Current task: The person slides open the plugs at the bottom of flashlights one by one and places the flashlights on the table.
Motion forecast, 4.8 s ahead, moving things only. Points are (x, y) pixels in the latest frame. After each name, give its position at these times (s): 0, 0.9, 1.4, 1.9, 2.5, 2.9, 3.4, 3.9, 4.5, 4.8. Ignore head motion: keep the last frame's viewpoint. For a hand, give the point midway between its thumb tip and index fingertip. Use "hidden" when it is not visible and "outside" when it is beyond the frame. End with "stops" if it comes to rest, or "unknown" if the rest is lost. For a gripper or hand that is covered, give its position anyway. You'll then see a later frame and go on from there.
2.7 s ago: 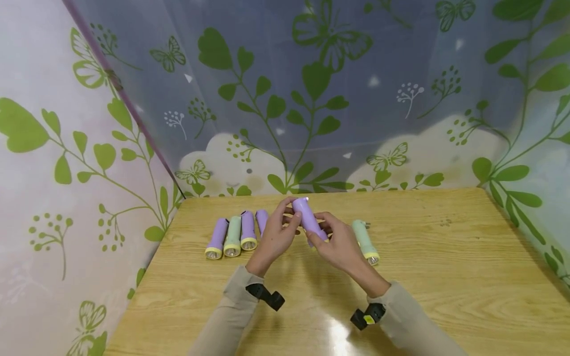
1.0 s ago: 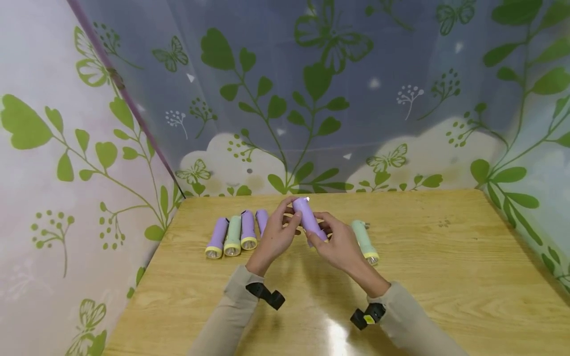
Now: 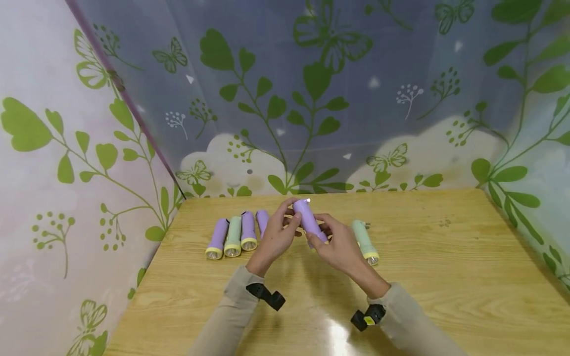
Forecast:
purple flashlight with yellow rim: (309, 222) (309, 222) (310, 222) (311, 223) (313, 226) (315, 230) (319, 236) (325, 242) (329, 242) (331, 241)
left hand: (300, 204) (300, 205) (301, 205) (304, 205) (306, 204) (310, 209) (316, 217) (324, 225) (329, 224) (329, 224)
right hand: (308, 223) (307, 224) (308, 224) (309, 224) (310, 226) (313, 231) (319, 241) (324, 247) (328, 250) (329, 249)

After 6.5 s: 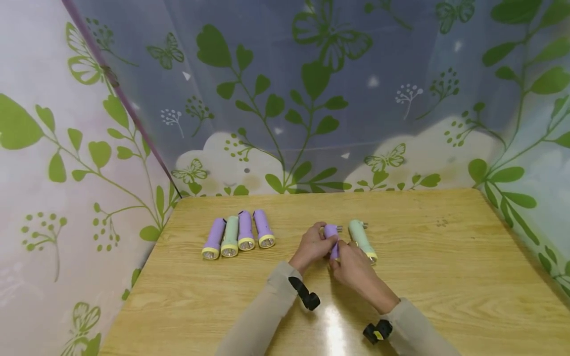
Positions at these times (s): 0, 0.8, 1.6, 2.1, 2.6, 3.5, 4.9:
left hand: (329, 227) (330, 228) (308, 213) (267, 206) (235, 217) (217, 236) (237, 228)
right hand: (333, 251) (335, 246) (325, 224) (300, 218) (280, 220) (263, 231) (275, 224)

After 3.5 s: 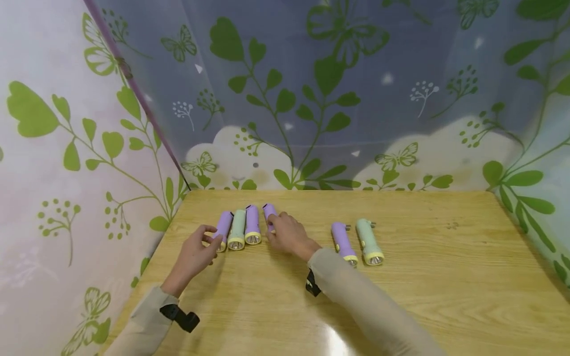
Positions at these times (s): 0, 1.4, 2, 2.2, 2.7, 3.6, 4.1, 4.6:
purple flashlight with yellow rim: (272, 222) (280, 221) (290, 208) (294, 207) (297, 209) (305, 214) stops
left hand: (224, 230) (244, 223) (265, 214) (273, 210) (283, 197) (290, 196) (293, 198) (294, 201)
right hand: (270, 226) (282, 221) (292, 210) (296, 210) (300, 213) (306, 217) stops

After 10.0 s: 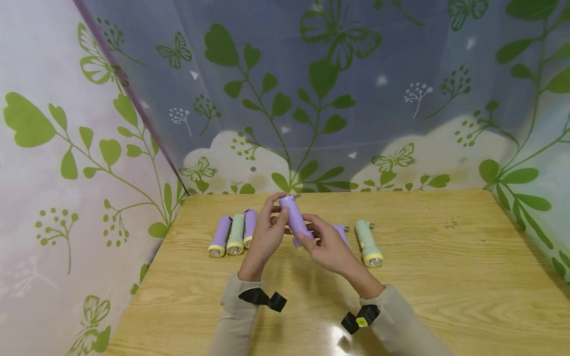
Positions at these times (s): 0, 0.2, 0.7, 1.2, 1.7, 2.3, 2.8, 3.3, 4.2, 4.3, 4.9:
purple flashlight with yellow rim: (296, 221) (297, 221) (299, 225) (303, 230) (306, 237) (308, 241) (309, 244) stops
left hand: (288, 199) (291, 201) (297, 206) (301, 211) (304, 217) (307, 223) (309, 225) (309, 228) stops
right hand: (295, 223) (297, 224) (299, 226) (301, 237) (305, 243) (306, 248) (308, 251) (307, 256) stops

